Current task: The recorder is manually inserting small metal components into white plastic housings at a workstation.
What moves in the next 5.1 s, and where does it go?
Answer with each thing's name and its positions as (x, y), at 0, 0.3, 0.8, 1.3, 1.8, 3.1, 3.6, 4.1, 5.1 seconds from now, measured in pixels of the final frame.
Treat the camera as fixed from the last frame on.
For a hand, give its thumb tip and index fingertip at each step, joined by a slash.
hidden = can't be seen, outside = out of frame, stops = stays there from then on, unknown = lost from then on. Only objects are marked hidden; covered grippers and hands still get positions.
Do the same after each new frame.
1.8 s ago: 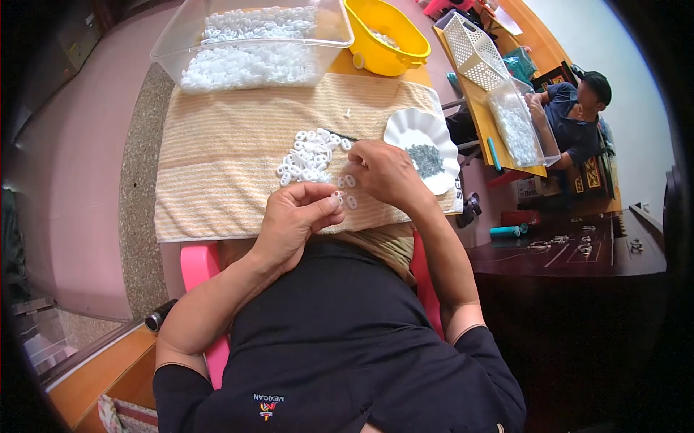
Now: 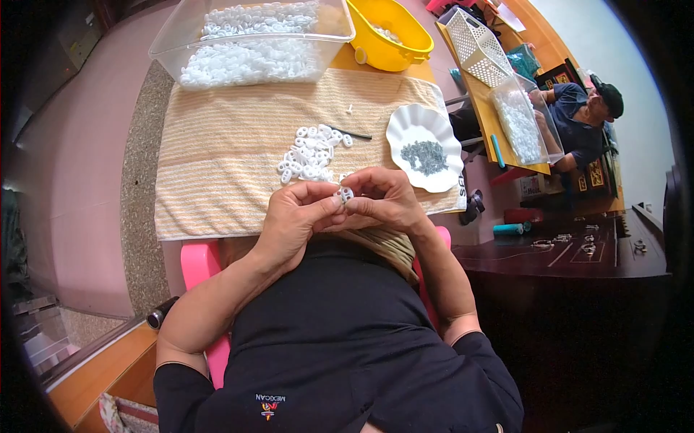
white plastic housing: (340, 196) (341, 196) (342, 196) (345, 197) (347, 198) (385, 129) hidden hidden hidden
white oval plastic cover: (347, 194) (348, 194) (347, 195) (350, 195) (351, 197) (385, 129) hidden hidden hidden
left hand: (337, 197)/(340, 190) (338, 197)/(340, 191) (337, 198)/(338, 193) (337, 198)/(340, 193) (342, 200)/(340, 197) (337, 193)/(337, 196) (334, 190)/(331, 192) (316, 173)/(315, 175) (316, 173)/(314, 174)
right hand: (351, 203)/(343, 184) (351, 204)/(342, 185) (352, 205)/(341, 188) (356, 204)/(344, 188) (356, 206)/(346, 191) (386, 128)/(383, 124) (421, 54)/(415, 44) unknown

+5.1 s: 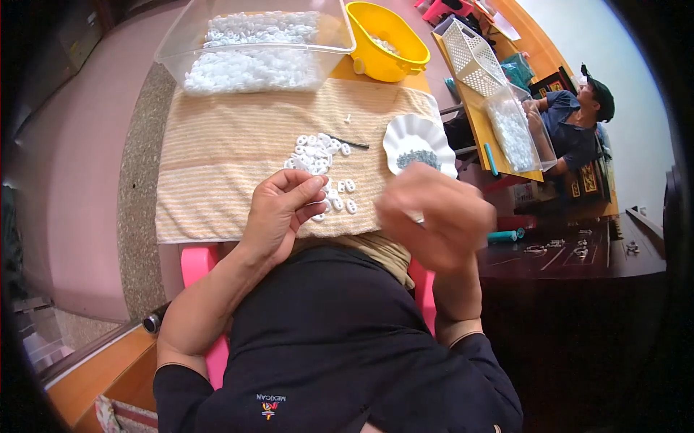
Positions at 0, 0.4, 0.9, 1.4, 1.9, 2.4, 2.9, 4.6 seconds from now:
right hand: (382, 213)/(392, 212) (350, 189)/(346, 182) (347, 186)/(349, 178) (335, 195)/(333, 187) (390, 186)/(388, 176) (430, 178)/(431, 170) (425, 175)/(420, 171) (424, 174)/(424, 174)

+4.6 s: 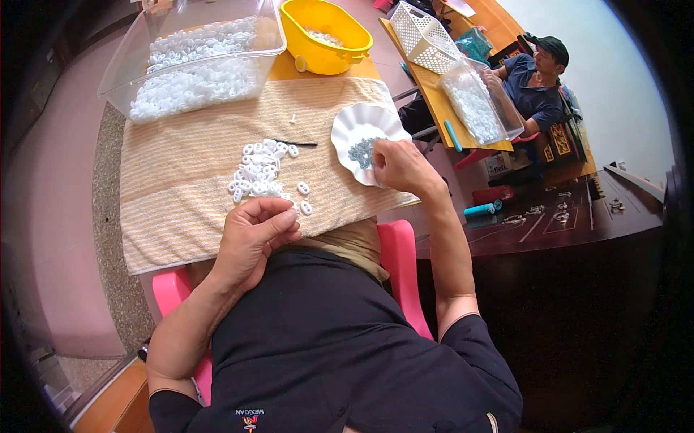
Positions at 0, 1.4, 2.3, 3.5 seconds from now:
right hand: (383, 163)/(382, 163) (305, 210)/(303, 207) stops

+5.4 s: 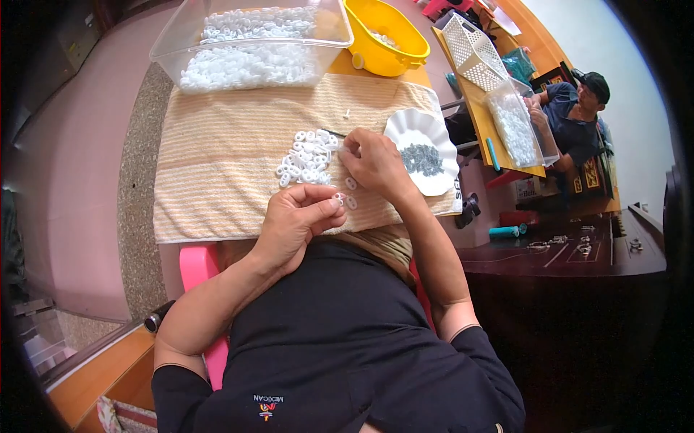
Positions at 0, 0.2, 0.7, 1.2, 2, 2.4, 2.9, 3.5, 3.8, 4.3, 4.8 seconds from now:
white oval plastic cover: (344, 145) (348, 150) (351, 154) (355, 159) (348, 186) (347, 189) (346, 191) (343, 194) (342, 196) (344, 197) (348, 197)
right hand: (346, 152)/(353, 148) (353, 153)/(355, 149) (357, 154)/(354, 151) (362, 166)/(358, 159) (352, 196)/(342, 177) (351, 196)/(341, 179) (351, 199)/(340, 181) (348, 203)/(335, 186) stops

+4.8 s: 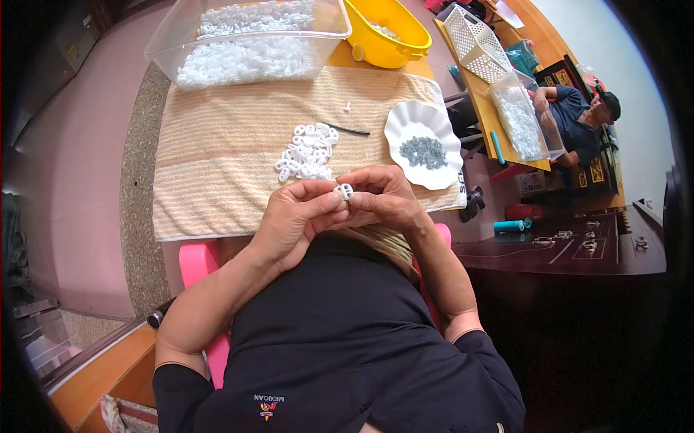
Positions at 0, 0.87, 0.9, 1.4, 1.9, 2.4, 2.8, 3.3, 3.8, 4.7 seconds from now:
white plastic housing: (343, 193) (345, 199) (346, 200) (348, 202) (388, 122) hidden hidden hidden hidden hidden
white oval plastic cover: (347, 192) (349, 198) (349, 199) (349, 201) (388, 122) hidden hidden hidden hidden hidden
left hand: (334, 194)/(336, 188) (339, 200)/(337, 194) (339, 200)/(336, 196) (343, 204)/(338, 205) (334, 189)/(333, 196) (332, 187)/(331, 194) (325, 183)/(323, 188) (318, 178)/(317, 184) (319, 179)/(319, 184) unknown
right hand: (353, 198)/(337, 184) (351, 206)/(338, 189) (351, 207)/(338, 189) (351, 212)/(340, 195) (384, 124)/(383, 124) (394, 61)/(394, 55) (353, 151)/(349, 139) (339, 162)/(337, 151) (344, 147)/(341, 140) (337, 144)/(335, 130)

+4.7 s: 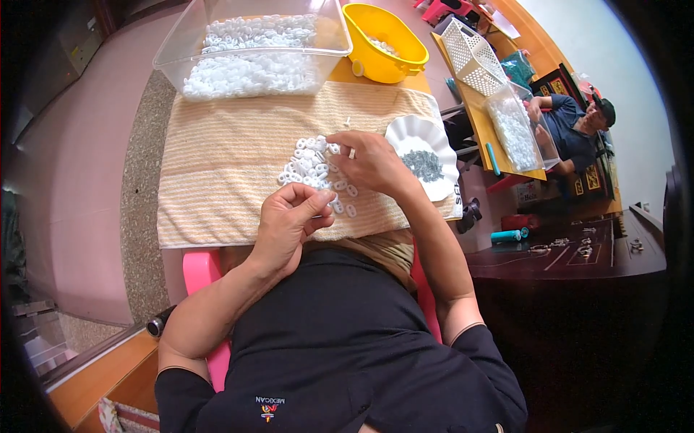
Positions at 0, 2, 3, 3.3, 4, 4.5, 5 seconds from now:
white oval plastic piece: (339, 185) (339, 185) (339, 185) (337, 201) (339, 206) stops
white oval plastic piece: hidden (337, 178) (337, 178) (339, 185) (345, 192) hidden hidden
right hand: (338, 157)/(336, 144) (336, 159)/(336, 154) (352, 190)/(352, 173) (347, 195)/(344, 183) (351, 181)/(351, 171) (335, 185)/(330, 169) (332, 183)/(331, 172)

